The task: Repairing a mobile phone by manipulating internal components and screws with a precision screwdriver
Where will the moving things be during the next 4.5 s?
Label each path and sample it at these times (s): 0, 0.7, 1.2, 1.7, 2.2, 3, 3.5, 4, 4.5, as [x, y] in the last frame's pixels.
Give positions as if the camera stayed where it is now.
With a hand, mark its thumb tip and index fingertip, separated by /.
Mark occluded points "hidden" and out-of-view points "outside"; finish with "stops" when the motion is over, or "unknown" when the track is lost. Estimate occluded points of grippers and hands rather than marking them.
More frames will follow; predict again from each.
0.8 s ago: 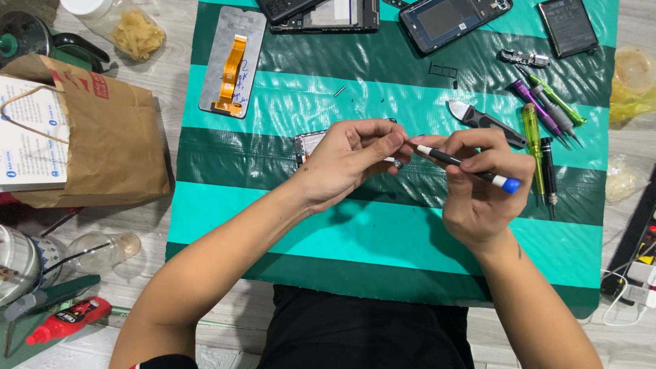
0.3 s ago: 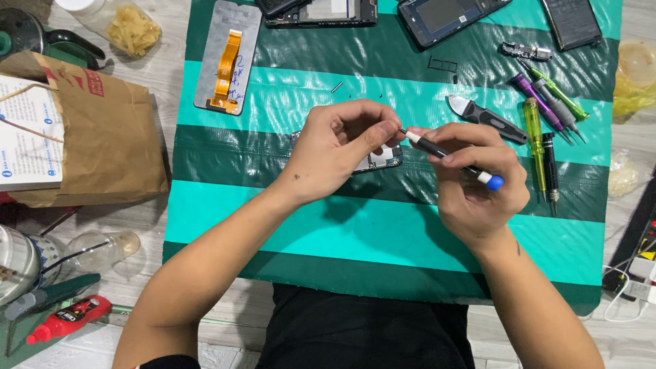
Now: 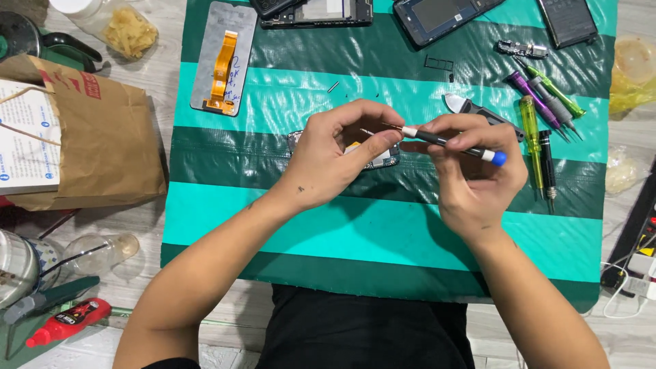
black precision screwdriver with blue cap: [447, 142] [457, 131] [434, 141] [424, 149] [400, 147] [406, 147] [409, 143] hidden hidden
left hand: [396, 136]/[401, 123] [362, 121]/[367, 118] [374, 157]/[378, 142] [372, 156]/[374, 146] [413, 161]/[413, 134] [401, 150]/[426, 137] [361, 134]/[380, 123] [358, 142]/[371, 131] [356, 127]/[368, 128]
right hand: [439, 145]/[457, 144] [444, 130]/[464, 124] [419, 142]/[430, 137] [409, 148]/[421, 148] [393, 151]/[413, 155] [404, 154]/[405, 101] [409, 144]/[404, 108] [397, 156]/[383, 135] [398, 148]/[390, 134]

